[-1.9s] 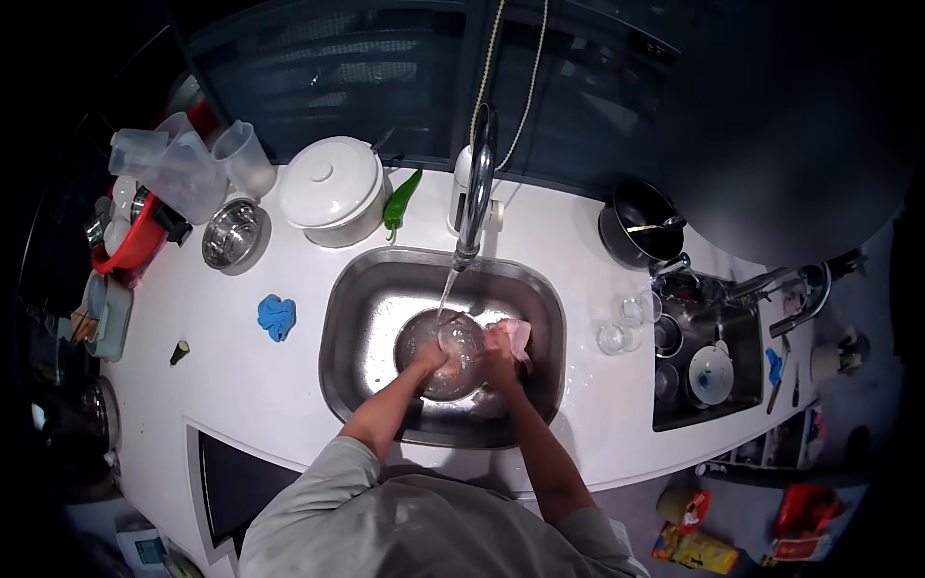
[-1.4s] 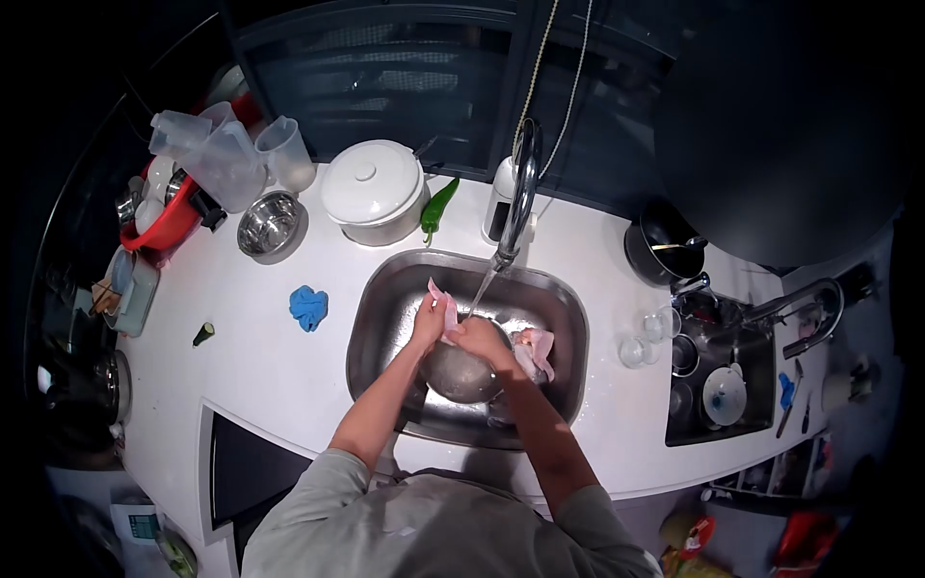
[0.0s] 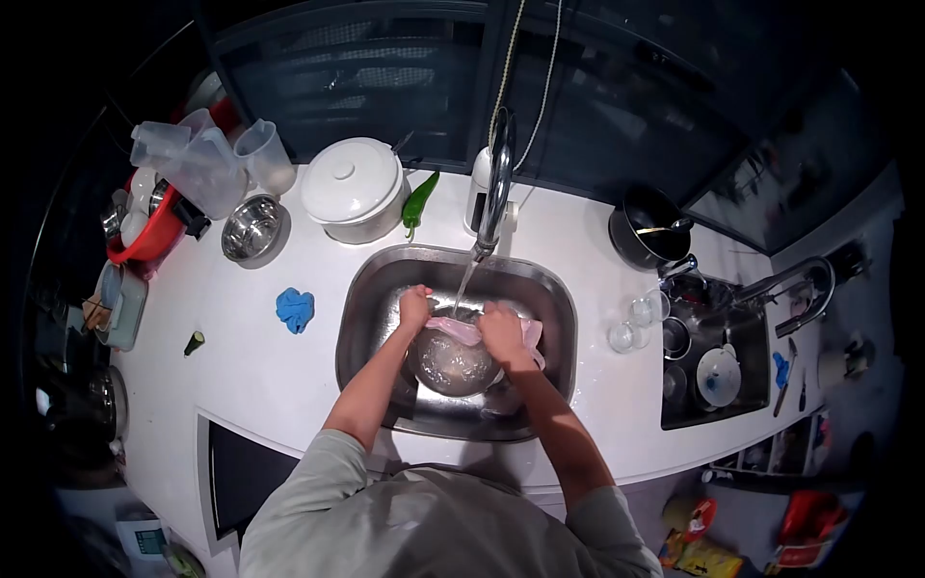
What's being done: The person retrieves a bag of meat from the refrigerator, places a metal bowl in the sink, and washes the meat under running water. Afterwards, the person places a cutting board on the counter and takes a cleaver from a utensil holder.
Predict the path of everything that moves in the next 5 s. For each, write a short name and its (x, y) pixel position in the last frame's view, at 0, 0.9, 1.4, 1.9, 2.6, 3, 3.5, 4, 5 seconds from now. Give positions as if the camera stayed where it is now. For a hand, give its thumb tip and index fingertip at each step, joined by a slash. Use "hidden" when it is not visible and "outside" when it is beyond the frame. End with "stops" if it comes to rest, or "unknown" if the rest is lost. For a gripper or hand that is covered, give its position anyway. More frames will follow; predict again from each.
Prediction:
steel mixing bowl: (457, 357) (457, 357) (457, 357) (456, 353) (427, 330) (426, 316) (490, 323) (426, 313) (438, 335)
long piece of raw meat: (454, 329) (452, 323) (465, 310) (521, 328) (523, 337) (530, 343) (530, 343) (530, 343) (507, 333)
left hand: (425, 284)/(430, 294) (464, 330)/(465, 326) (462, 311)/(465, 316) (420, 359)/(423, 355) (393, 340)/(397, 304) (386, 336)/(382, 303) (452, 358)/(454, 342) (387, 338)/(380, 295) (412, 364)/(414, 354)
right hand: (485, 327)/(486, 326) (441, 287)/(446, 288) (469, 308)/(473, 303) (517, 333)/(530, 322) (514, 353)/(516, 329) (502, 333)/(502, 318) (477, 279)/(466, 283) (455, 329)/(453, 322) (511, 341)/(520, 326)

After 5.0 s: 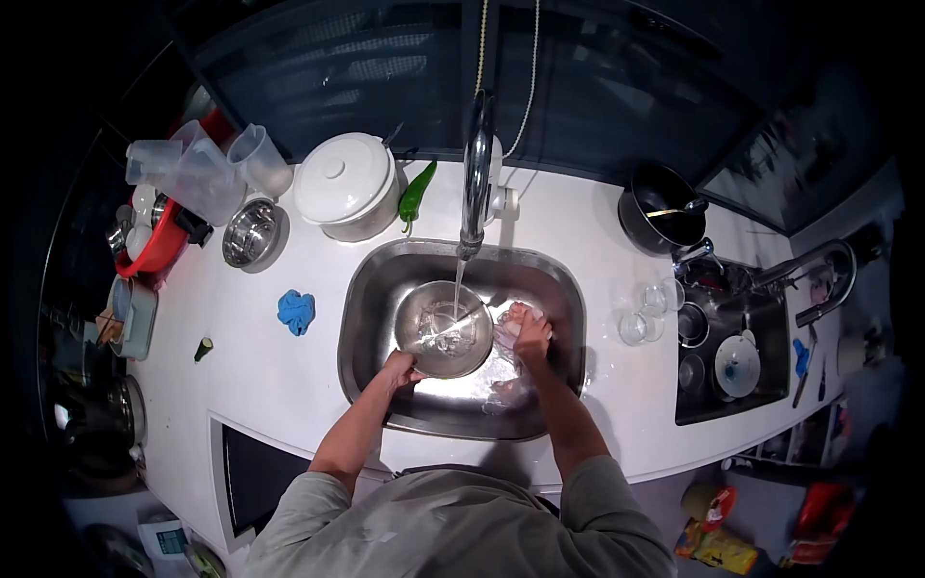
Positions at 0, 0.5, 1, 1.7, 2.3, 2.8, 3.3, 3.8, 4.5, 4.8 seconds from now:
steel mixing bowl: (444, 329) (453, 339) stops
long piece of raw meat: (515, 325) (477, 313) (451, 349) (450, 346) (450, 346) (450, 346) (450, 346) hidden hidden hidden
chunk of raw meat: (526, 329) (526, 329) (526, 329) (522, 313) (523, 307) (474, 322) (460, 336) (468, 347) (464, 339) (464, 349)
left hand: (417, 360)/(421, 349) (423, 365)/(427, 360) (427, 371)/(427, 368) (426, 370)/(427, 369) (426, 371)/(428, 369) (431, 372)/(434, 370) (436, 371)/(434, 369) (450, 354)/(452, 327) (445, 338)/(444, 338) (452, 342)/(447, 334)
right hand: (520, 333)/(529, 316) (465, 320)/(481, 301) (464, 329)/(470, 317) (509, 320)/(520, 314) (519, 311)/(530, 310) (475, 325)/(478, 321) (460, 368)/(460, 330) (460, 358)/(477, 338) (462, 353)/(461, 333) (467, 345)/(467, 335)

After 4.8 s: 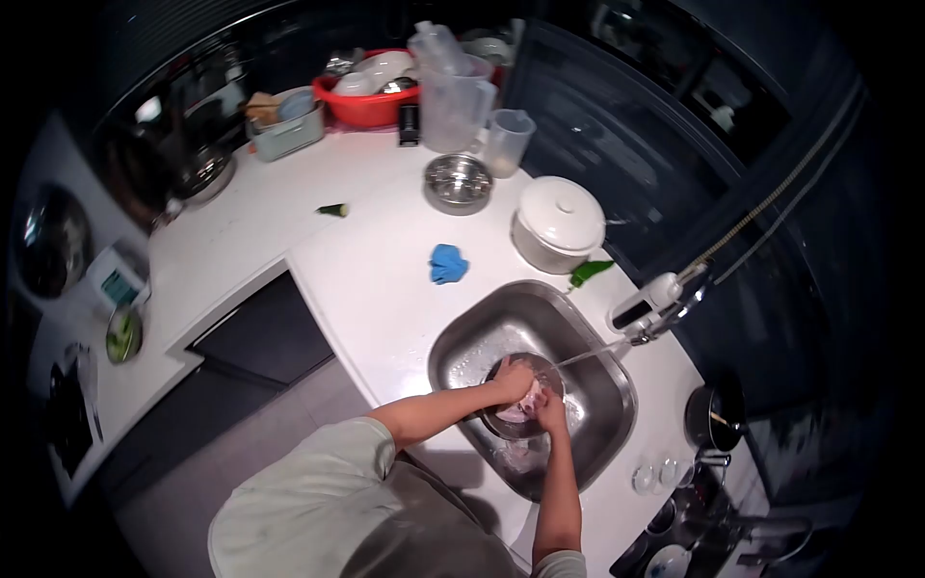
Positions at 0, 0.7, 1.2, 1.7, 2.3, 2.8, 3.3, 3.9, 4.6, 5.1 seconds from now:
round wooden cutting board: hidden (110, 185) (114, 170) (124, 166) (111, 202) (228, 244) (382, 336) (415, 293) (437, 307) (437, 307)
left hand: (529, 388)/(527, 381) (212, 188)/(212, 181) (111, 150)/(108, 148) (108, 142)/(111, 147) (77, 181)/(79, 176) (162, 216)/(164, 225) (299, 289)/(294, 301) (334, 254)/(325, 255) outside outside
right hand: (535, 399)/(538, 393) (306, 240)/(306, 227) (152, 200)/(155, 209) (148, 192)/(144, 200) (157, 223)/(146, 231) (296, 276)/(303, 280) (434, 389)/(456, 395) (452, 336)/(479, 350) outside outside

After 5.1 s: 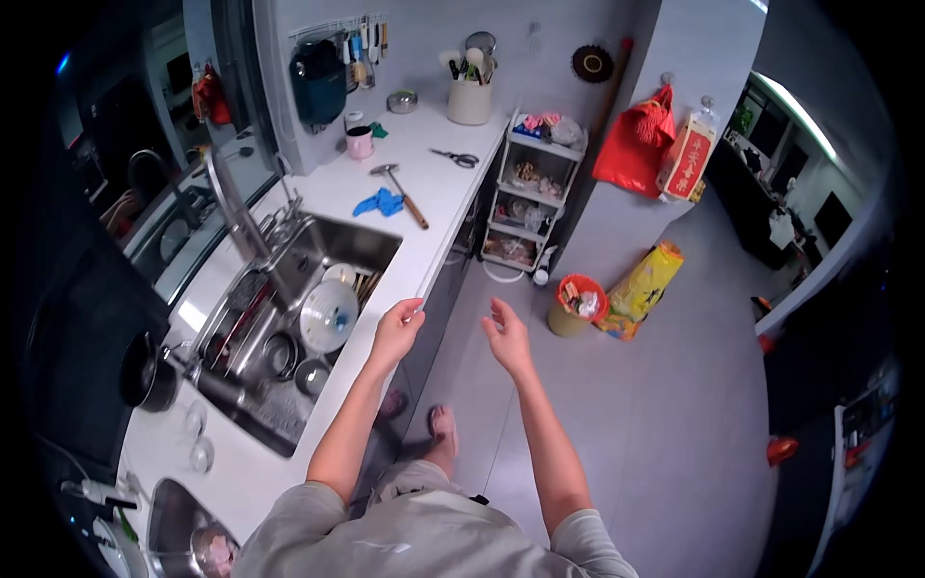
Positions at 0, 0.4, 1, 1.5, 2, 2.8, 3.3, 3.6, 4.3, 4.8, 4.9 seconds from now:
cleaver with black and silver handle: hidden hidden hidden hidden hidden (463, 25) (448, 83) (456, 72) (463, 29) (469, 37) (469, 39)
left hand: (421, 315)/(421, 303) (447, 186)/(447, 183) (466, 89)/(465, 89) (467, 58)/(469, 52) (469, 56)/(467, 52) (444, 4)/(435, 5) (422, 78)/(416, 79) (430, 67)/(424, 67) (460, 19)/(457, 15) (466, 26)/(464, 22) (466, 28)/(464, 24)
right hand: (484, 319)/(494, 300) (495, 195)/(500, 183) (505, 126)/(504, 122) (508, 123)/(506, 120) (498, 123)/(495, 121) (471, 102)/(464, 99) (436, 95)/(426, 103) (438, 85)/(428, 91) (465, 21)/(457, 29) (479, 35)/(476, 39) (477, 38)/(475, 42)

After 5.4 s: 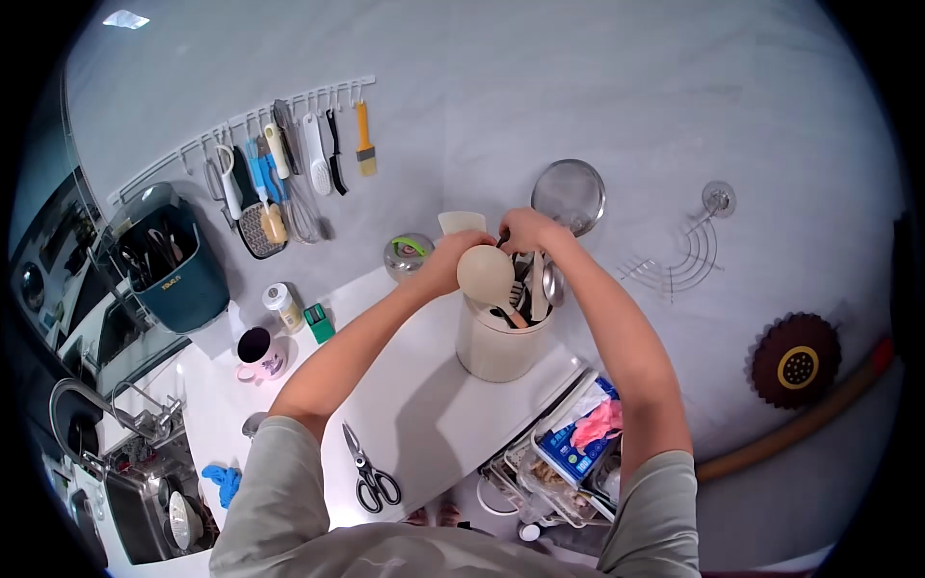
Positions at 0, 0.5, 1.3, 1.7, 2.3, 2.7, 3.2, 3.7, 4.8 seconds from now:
cleaver with dark wooden handle: hidden hidden hidden hidden hidden (519, 290) (519, 289) (510, 271) (166, 465)
cream utensil holder: (502, 337) (500, 336) (501, 338) (501, 336) (486, 333) (487, 330) (475, 323) stops
left hand: (490, 269)/(494, 243) (480, 269)/(485, 255) (500, 318)/(494, 296) (505, 317)/(500, 302) (505, 323)/(500, 304) (494, 293)/(480, 289) (490, 300)/(482, 286) (494, 302)/(485, 292) (158, 495)/(162, 477)
right hand: (504, 252)/(505, 236) (509, 247)/(505, 239) (510, 265)/(515, 250) (515, 263)/(517, 256) (517, 264)/(524, 264) (515, 266)/(522, 265) (515, 253)/(518, 251) (521, 218)/(523, 216) (207, 378)/(198, 380)

